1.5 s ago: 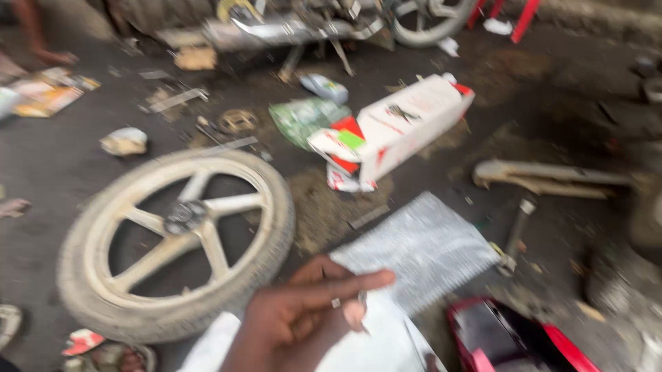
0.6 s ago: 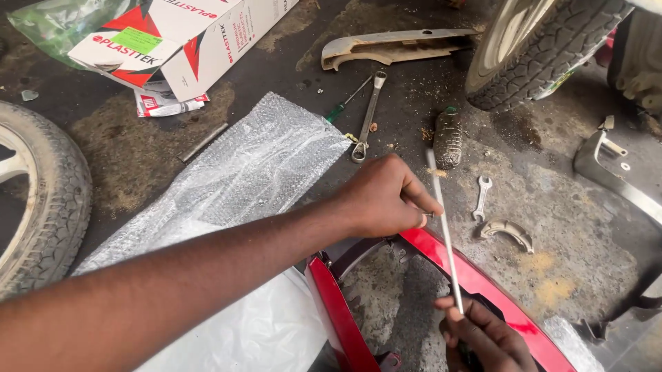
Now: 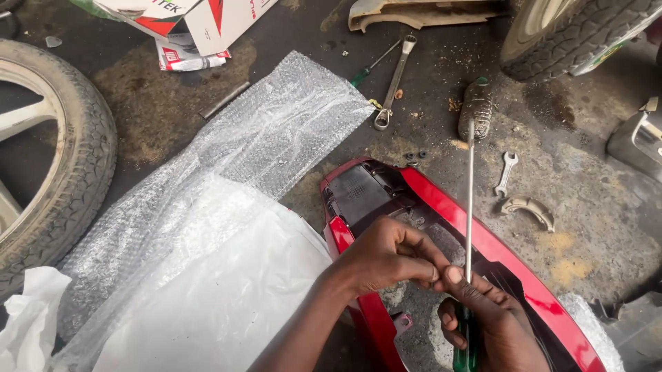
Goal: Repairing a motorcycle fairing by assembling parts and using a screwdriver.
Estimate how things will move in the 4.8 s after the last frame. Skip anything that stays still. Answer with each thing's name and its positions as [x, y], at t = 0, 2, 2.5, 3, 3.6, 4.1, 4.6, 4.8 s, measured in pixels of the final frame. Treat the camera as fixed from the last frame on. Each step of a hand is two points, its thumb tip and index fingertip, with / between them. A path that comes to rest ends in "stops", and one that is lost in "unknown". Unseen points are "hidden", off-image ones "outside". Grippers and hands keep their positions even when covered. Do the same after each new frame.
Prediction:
red motorcycle fairing: [434, 243] [434, 243] [434, 243] [434, 243] [434, 243] [420, 228] [431, 231] [456, 249]
long green-handled screwdriver: [469, 258] hidden hidden [485, 241] [437, 177] [428, 185] [412, 196] [373, 185]
small dark screw: [433, 282] hidden [307, 191] [410, 237] [418, 243] [408, 247] [396, 261] [365, 265]
left hand: [436, 276]/[441, 268] [374, 189]/[387, 186] [319, 160]/[340, 162] [403, 218]/[403, 178] [406, 234]/[411, 186] [331, 192]/[324, 189] [328, 182]/[341, 187] [343, 190]/[367, 198]

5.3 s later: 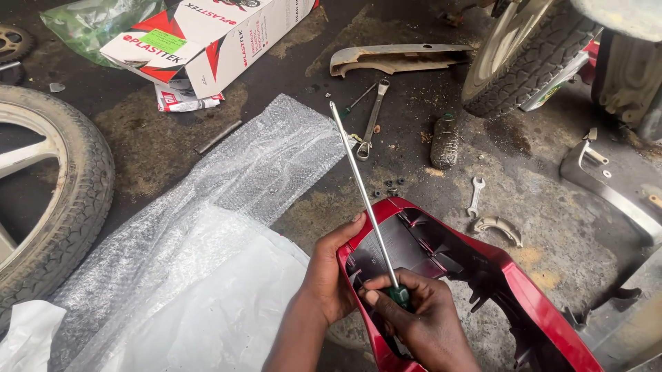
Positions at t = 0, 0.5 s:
red motorcycle fairing: [455, 274] [474, 290]
left hand: [356, 212]/[380, 232] [368, 228]/[390, 202]

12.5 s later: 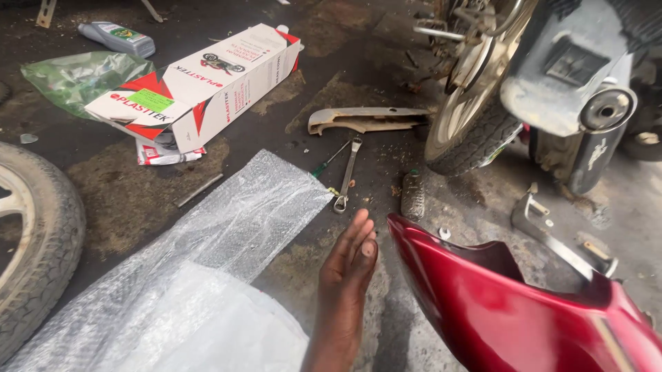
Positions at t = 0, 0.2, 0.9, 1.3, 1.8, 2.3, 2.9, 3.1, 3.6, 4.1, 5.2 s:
red motorcycle fairing: [522, 315] [555, 270] [402, 247] [386, 269] [377, 287] [396, 290] [374, 297] [373, 298] [369, 300] [377, 296] [360, 312]
left hand: [358, 239]/[359, 216] [378, 265]/[397, 200] [326, 243]/[343, 222] [344, 253]/[352, 226] [356, 229]/[362, 236] [370, 230]/[355, 255] [337, 219]/[346, 252] [339, 219]/[345, 257] [329, 215]/[341, 249] [315, 232]/[339, 268] [293, 220]/[332, 252]
right hand: [602, 347]/[573, 340] outside/[636, 306] [500, 255]/[469, 243] [481, 239]/[414, 231] [453, 222]/[407, 255] [462, 225]/[441, 270] [446, 234]/[443, 268] [448, 251]/[426, 256] [440, 250]/[414, 269] [451, 243]/[426, 259] [438, 243]/[400, 279]

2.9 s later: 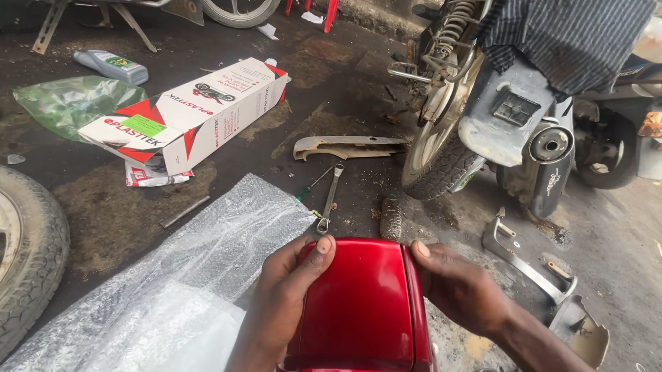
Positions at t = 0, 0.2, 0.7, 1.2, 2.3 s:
red motorcycle fairing: [360, 305] [359, 305] [356, 307] [362, 303] [349, 317]
left hand: [327, 237]/[335, 266] [329, 236]/[334, 270] [321, 233]/[331, 263] [308, 248]/[329, 280] [290, 238]/[323, 265]
right hand: [420, 247]/[418, 277] [422, 262]/[403, 267] [414, 262]/[393, 279] [424, 255]/[404, 269] [412, 255]/[382, 288]

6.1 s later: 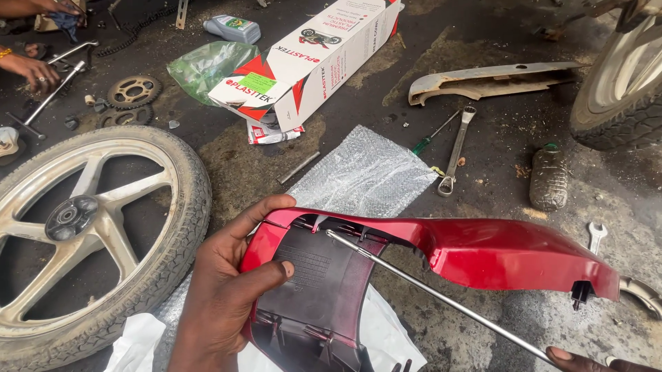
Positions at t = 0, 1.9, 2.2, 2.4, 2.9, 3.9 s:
red motorcycle fairing: [403, 258] [406, 263] [409, 259] [421, 275] [436, 283] [506, 277]
left hand: [289, 272]/[288, 203] [289, 279]/[289, 207] [289, 280]/[291, 209] [292, 288]/[293, 214] [333, 301]/[346, 220] [441, 182]/[441, 137]

